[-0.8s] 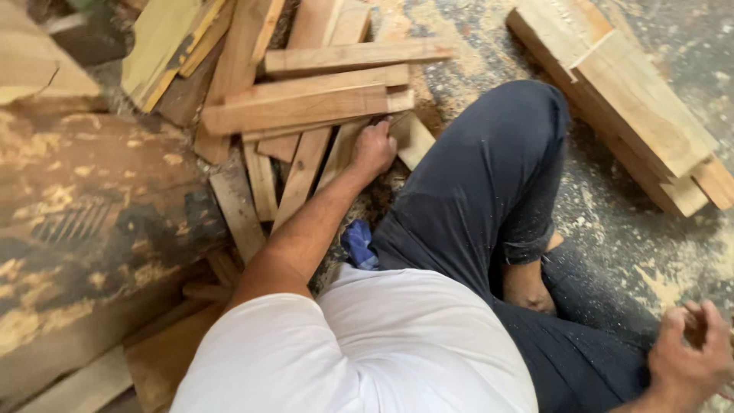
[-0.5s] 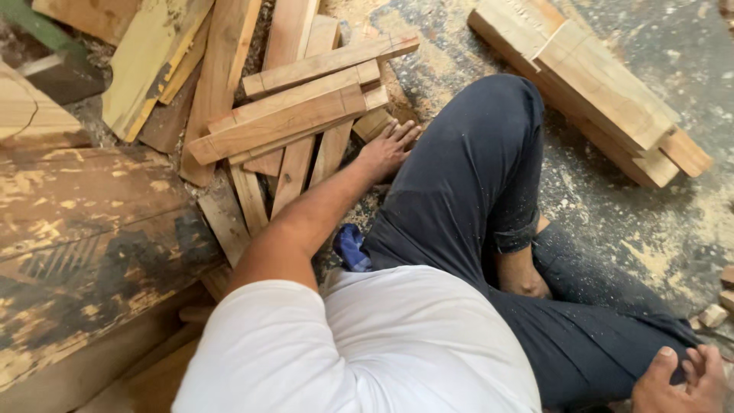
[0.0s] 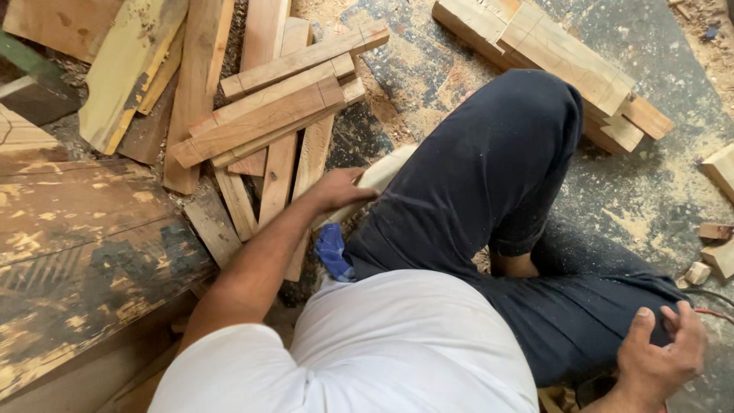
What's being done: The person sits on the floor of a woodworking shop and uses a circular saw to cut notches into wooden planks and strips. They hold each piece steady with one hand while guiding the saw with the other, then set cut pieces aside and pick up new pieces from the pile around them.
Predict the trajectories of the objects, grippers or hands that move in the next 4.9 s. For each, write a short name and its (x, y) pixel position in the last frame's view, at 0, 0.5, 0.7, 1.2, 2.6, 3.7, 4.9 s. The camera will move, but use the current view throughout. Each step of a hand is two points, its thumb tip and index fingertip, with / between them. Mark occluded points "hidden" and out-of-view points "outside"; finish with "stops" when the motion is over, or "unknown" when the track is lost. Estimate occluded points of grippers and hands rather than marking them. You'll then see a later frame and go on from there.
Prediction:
pale wooden plank with pencil marks: (373, 181) (399, 73) (489, 39) (566, 72) (584, 68) stops
red and grey circular saw: hidden outside outside outside outside (667, 299) (610, 310)
left hand: (372, 191)/(368, 177) (395, 75)/(400, 75) (483, 42)/(494, 15) (582, 66)/(577, 61) (568, 304)/(573, 298) (580, 252)/(594, 241) (571, 267)/(597, 253)
right hand: (649, 319)/(673, 313) (618, 284)/(654, 282) (605, 304)/(645, 301) (591, 309)/(626, 306) outside (550, 310)/(571, 302) outside/(720, 355)

